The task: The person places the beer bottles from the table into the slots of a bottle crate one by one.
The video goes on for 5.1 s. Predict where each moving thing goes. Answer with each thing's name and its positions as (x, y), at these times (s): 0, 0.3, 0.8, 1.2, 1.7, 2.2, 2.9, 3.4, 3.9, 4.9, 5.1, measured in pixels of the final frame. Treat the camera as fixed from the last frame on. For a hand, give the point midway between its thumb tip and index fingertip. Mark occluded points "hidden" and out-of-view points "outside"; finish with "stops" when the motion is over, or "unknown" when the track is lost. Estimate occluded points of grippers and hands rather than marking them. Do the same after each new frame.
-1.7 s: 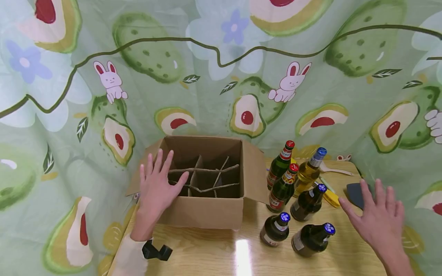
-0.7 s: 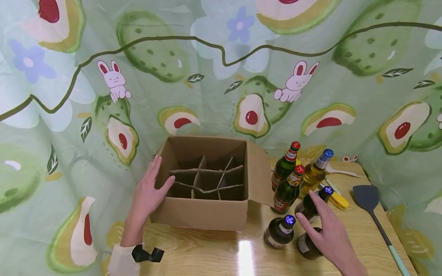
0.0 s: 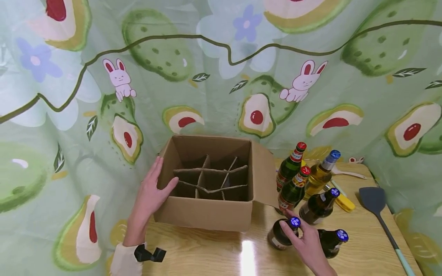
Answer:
dark beer bottle with blue cap: (283, 233) (283, 233) (281, 237) (282, 240) (300, 230) (296, 196) (249, 151) (220, 154) (209, 164) (210, 176) (210, 176)
right hand: (283, 212) (283, 215) (282, 219) (284, 220) (301, 203) (297, 163) (246, 118) (218, 134) (205, 145) (207, 170) (208, 172)

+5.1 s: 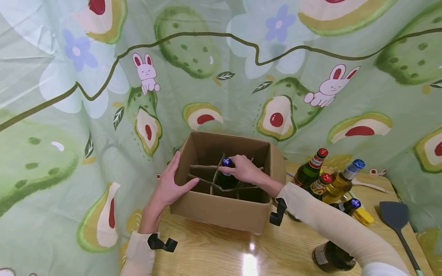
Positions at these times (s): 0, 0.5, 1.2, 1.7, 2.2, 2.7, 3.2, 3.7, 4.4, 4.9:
dark beer bottle with blue cap: (332, 256) (332, 256) (332, 256) (332, 256) (332, 256) (332, 256) (345, 256) (346, 256) (346, 256) (340, 257)
right hand: (225, 171) (227, 181) (220, 168) (225, 159) (273, 173) (335, 213) (339, 230) stops

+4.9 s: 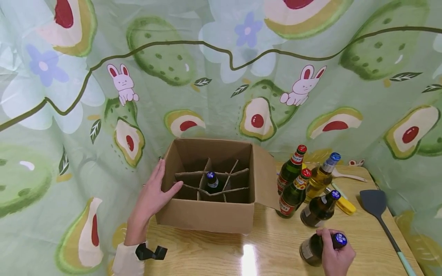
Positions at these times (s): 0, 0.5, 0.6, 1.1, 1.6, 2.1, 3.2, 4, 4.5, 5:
dark beer bottle with blue cap: (319, 248) (314, 252) (317, 249) (324, 229) (323, 189) (253, 157) (239, 170) (237, 174) (236, 178) (237, 182)
right hand: (321, 226) (321, 227) (322, 225) (331, 206) (337, 169) (261, 132) (227, 158) (236, 167) (235, 174) (238, 176)

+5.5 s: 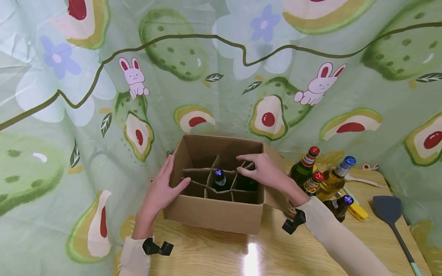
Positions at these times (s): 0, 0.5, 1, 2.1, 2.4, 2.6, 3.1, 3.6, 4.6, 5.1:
dark beer bottle with blue cap: (336, 209) (336, 209) (336, 209) (335, 216) (334, 215) (333, 217) (332, 220) (337, 227) (370, 216) (296, 180)
right hand: (238, 164) (266, 160) (328, 173) (330, 195) (330, 194) (330, 195) (332, 196) (338, 202) (337, 160) (290, 137)

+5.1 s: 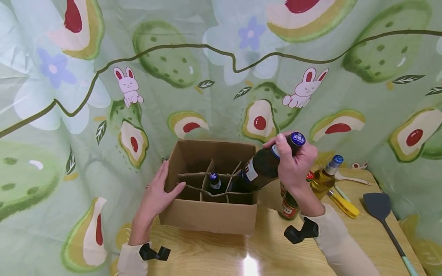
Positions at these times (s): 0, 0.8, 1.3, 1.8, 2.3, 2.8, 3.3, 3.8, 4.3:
dark beer bottle with blue cap: (265, 166) (244, 184) (241, 188) (239, 191) (237, 194) (237, 195) (237, 196) (239, 197) (241, 200)
right hand: (277, 137) (239, 168) (238, 182) (238, 189) (235, 194) (236, 196) (237, 198) (236, 196) (230, 186)

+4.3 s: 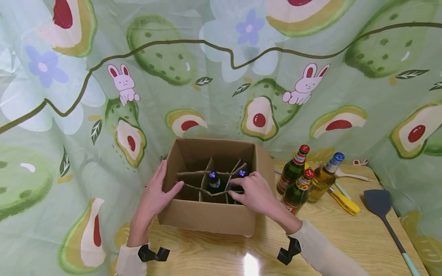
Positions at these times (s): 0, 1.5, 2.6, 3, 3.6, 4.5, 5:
green beer bottle with red cap: (297, 194) (297, 194) (295, 196) (295, 195) (295, 197) (290, 138) (223, 132)
right hand: (230, 186) (294, 162) (293, 170) (293, 172) (295, 171) (300, 96) (230, 96)

